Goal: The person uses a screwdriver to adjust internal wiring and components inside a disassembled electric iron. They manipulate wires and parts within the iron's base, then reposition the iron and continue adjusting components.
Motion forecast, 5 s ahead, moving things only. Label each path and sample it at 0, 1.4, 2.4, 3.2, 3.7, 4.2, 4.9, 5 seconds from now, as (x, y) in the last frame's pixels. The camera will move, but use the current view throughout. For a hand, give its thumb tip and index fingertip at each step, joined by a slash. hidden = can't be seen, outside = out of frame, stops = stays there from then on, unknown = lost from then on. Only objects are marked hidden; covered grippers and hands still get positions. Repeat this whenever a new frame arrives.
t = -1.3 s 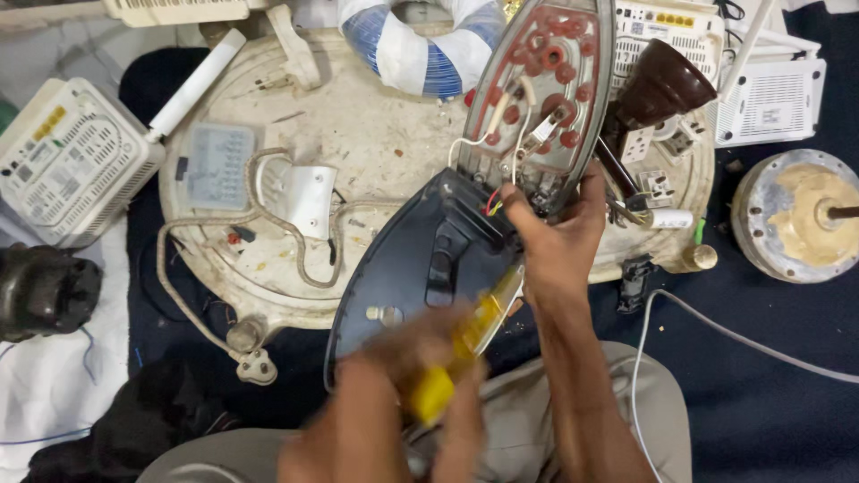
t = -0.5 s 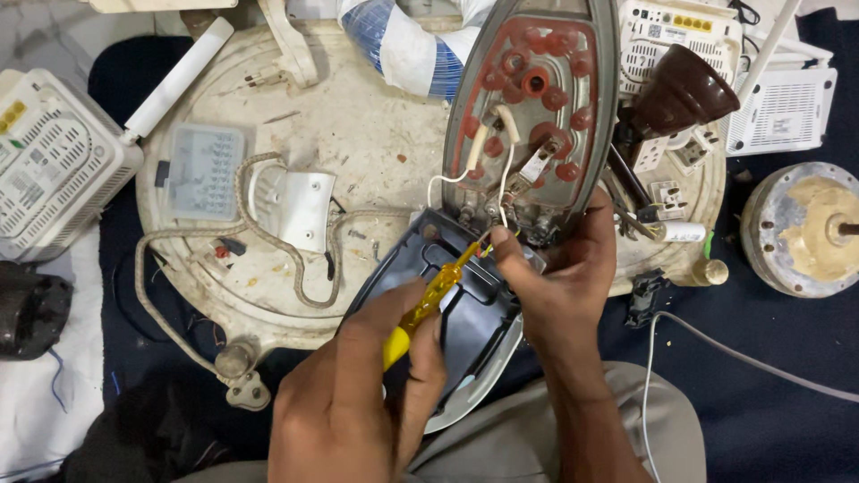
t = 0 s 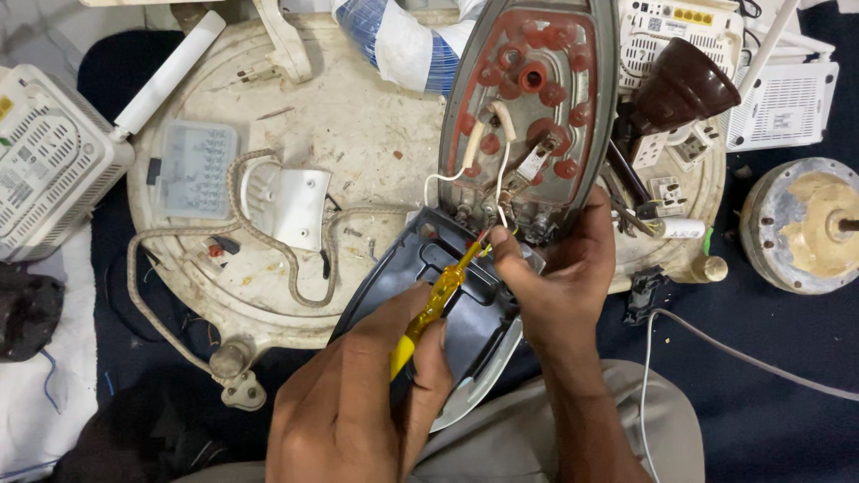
disassembled electric iron: (510, 181) (499, 181) (499, 182) (498, 184) (493, 185) stops
yellow screwdriver: (438, 298) (452, 276) (438, 290) (446, 285) (433, 297) (424, 292) stops
left hand: (437, 326)/(403, 297) (449, 322)/(432, 276) (447, 306)/(411, 262) (454, 311)/(424, 271) (438, 323)/(442, 280) (414, 314)/(417, 278) (422, 325)/(435, 270) (418, 328)/(438, 261)
right hand: (492, 234)/(547, 181) (490, 240)/(542, 191) (487, 244)/(544, 189) (485, 245)/(541, 190) (480, 248)/(538, 190) (475, 253)/(535, 198) stops

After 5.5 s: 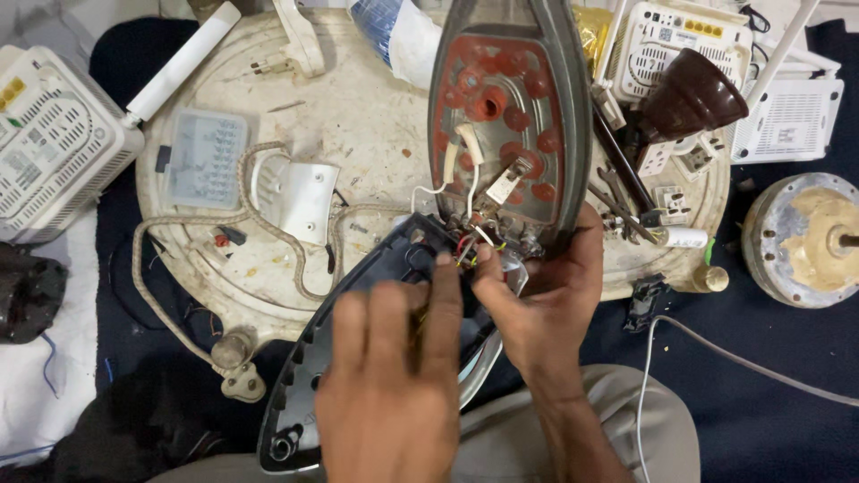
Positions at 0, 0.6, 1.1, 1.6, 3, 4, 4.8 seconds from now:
disassembled electric iron: (493, 190) (496, 186) (494, 185) (512, 191) (499, 195) (510, 192) (501, 193)
left hand: (439, 330)/(442, 260) (437, 330)/(445, 261) (457, 307)/(423, 297) (451, 332)/(461, 272) (461, 306)/(431, 279) (443, 320)/(436, 270) (443, 307)/(428, 293)

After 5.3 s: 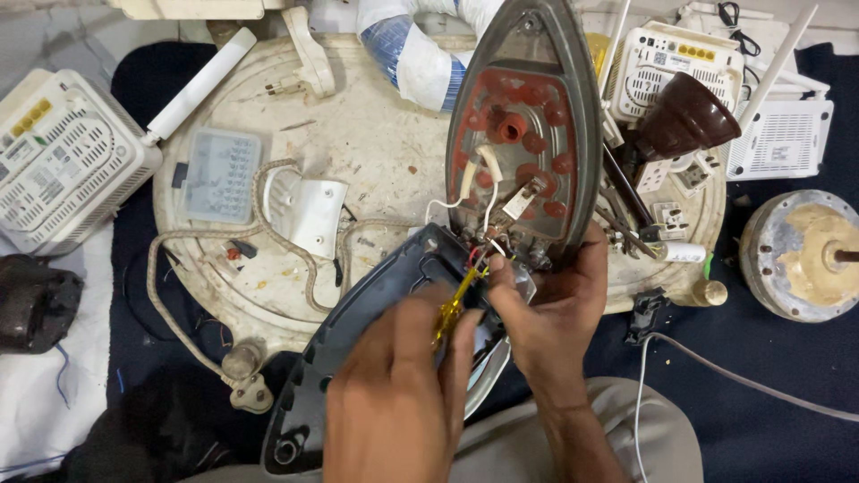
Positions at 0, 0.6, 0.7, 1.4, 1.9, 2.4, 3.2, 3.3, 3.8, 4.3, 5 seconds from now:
yellow screwdriver: (452, 310) (448, 308) (448, 306) (456, 302) (455, 306) (460, 293) (464, 293) (465, 292) (451, 304) (442, 312) (453, 301)
left hand: (465, 316)/(434, 280) (468, 323)/(437, 282) (468, 311)/(430, 298) (469, 306)/(435, 296) (475, 307)/(438, 305) (462, 310)/(448, 284) (461, 340)/(460, 281) (460, 344)/(460, 280) (463, 315)/(444, 301) (463, 307)/(447, 294) (451, 341)/(450, 269)

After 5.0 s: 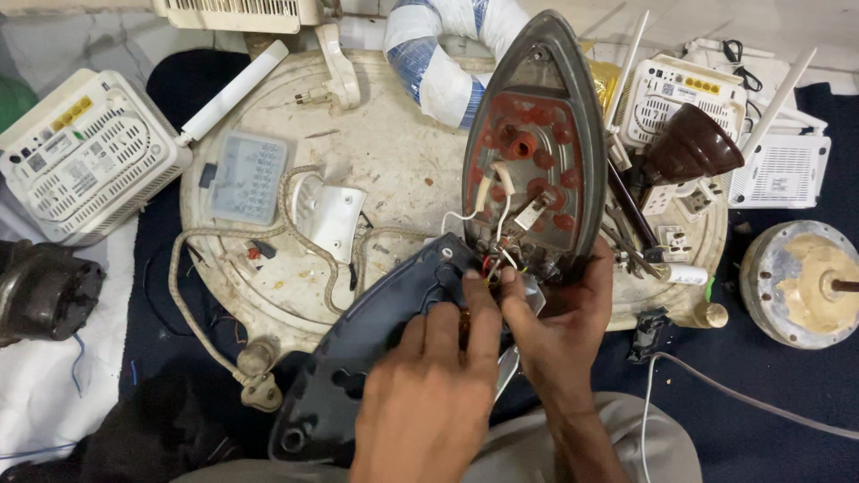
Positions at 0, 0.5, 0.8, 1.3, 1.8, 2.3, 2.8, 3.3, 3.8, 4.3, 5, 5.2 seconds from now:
disassembled electric iron: (519, 221) (513, 227) (514, 234) (504, 233) (504, 236) (507, 232) (505, 230) (500, 237) (491, 224) (452, 229) (451, 238) (449, 236)
yellow screwdriver: (468, 311) (465, 311) (467, 307) (464, 314) (468, 310) (468, 306) (467, 302) (467, 298) (466, 316) (469, 291) stops
left hand: (466, 349)/(466, 280) (470, 325)/(481, 290) (469, 317)/(476, 289) (468, 345)/(467, 279) (469, 321)/(475, 305) (474, 325)/(472, 283) (465, 343)/(458, 276) (463, 332)/(457, 290) (481, 329)/(482, 279) (489, 299)/(484, 267) (484, 296)/(488, 266) (478, 292)/(478, 266)
right hand: (506, 276)/(558, 228) (504, 280)/(558, 233) (503, 280)/(556, 234) (498, 276)/(547, 237) (533, 276)/(557, 237) (578, 266)/(555, 238) (570, 261)/(544, 237) (576, 254)/(556, 239) (570, 256)/(553, 243) (520, 270)/(512, 252) (525, 263)/(514, 252) (523, 261)/(512, 250)

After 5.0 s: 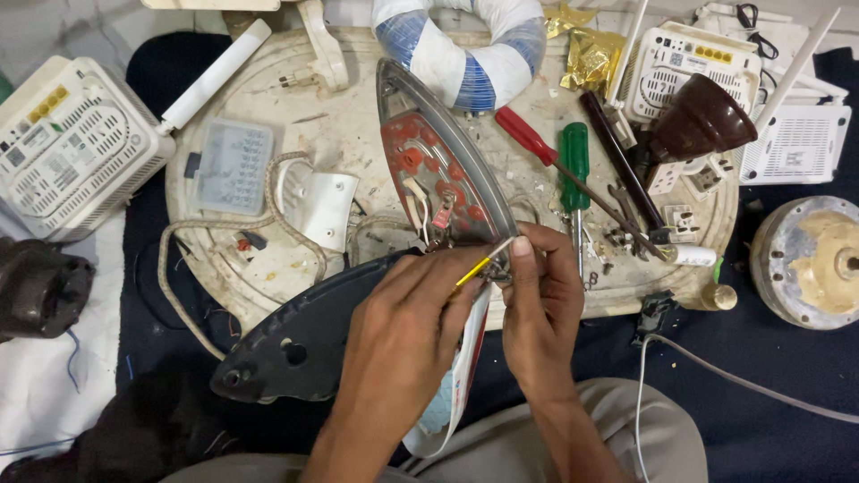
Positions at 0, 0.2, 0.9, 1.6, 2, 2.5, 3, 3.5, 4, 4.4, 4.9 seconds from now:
disassembled electric iron: (443, 221) (441, 220) (446, 220) (449, 217) (447, 216) (441, 214) (444, 213) (449, 215) (455, 215) (461, 214) (465, 229)
yellow screwdriver: (462, 280) (456, 277) (483, 278) (479, 270) (477, 264) (472, 258) (453, 247) (443, 246) (440, 248) (440, 238) (424, 238)
left hand: (475, 285)/(480, 253) (470, 281)/(469, 253) (454, 310)/(474, 271) (449, 302)/(466, 258) (445, 296)/(465, 245) (457, 281)/(465, 244) (462, 256)/(455, 240) (463, 254)/(447, 235) (460, 250)/(447, 237) (453, 241)/(443, 231) (438, 246)/(428, 225)
right hand: (521, 247)/(510, 236) (519, 246)/(508, 234) (522, 244)/(511, 232) (522, 243)/(515, 232) (517, 246)/(512, 233) (515, 247)/(512, 224) (511, 241)/(492, 203) (470, 285)/(487, 200) (473, 280)/(485, 202) (479, 275)/(492, 205) (478, 254)/(497, 192)

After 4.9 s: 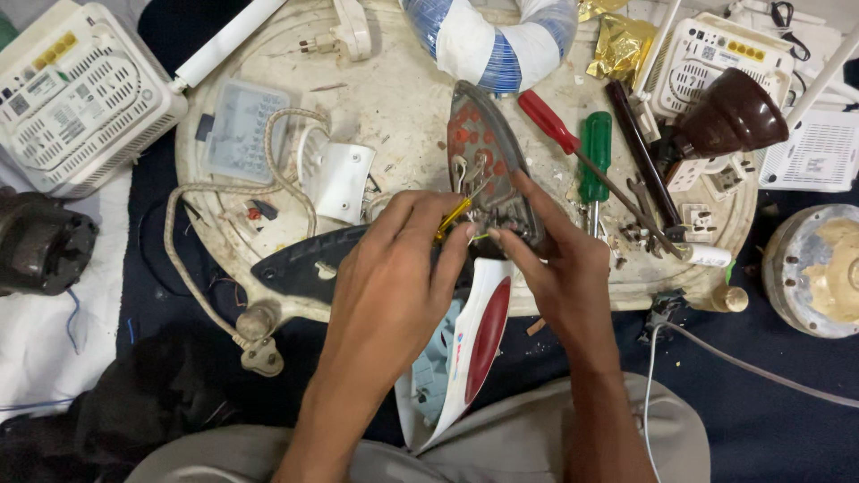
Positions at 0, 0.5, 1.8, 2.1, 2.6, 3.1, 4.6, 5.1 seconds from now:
disassembled electric iron: (486, 215) (483, 242) (507, 168) (549, 148) (581, 141) (571, 142) (473, 208) (456, 220)
yellow screwdriver: (451, 219) (413, 298) (421, 318) (390, 289) (440, 278) (488, 267) (457, 348) (452, 260)
left hand: (467, 228)/(456, 206) (442, 305)/(434, 287) (420, 329)/(413, 328) (406, 291)/(390, 268) (415, 274)/(412, 246) (480, 274)/(490, 252) (519, 288)/(524, 255) (485, 241)/(476, 230)
right hand: (498, 241)/(522, 178) (509, 229)/(536, 179) (613, 203)/(626, 177) (632, 201)/(637, 177) (653, 195)/(636, 183) (655, 198)/(651, 179) (528, 226)/(562, 176) (490, 249)/(496, 220)

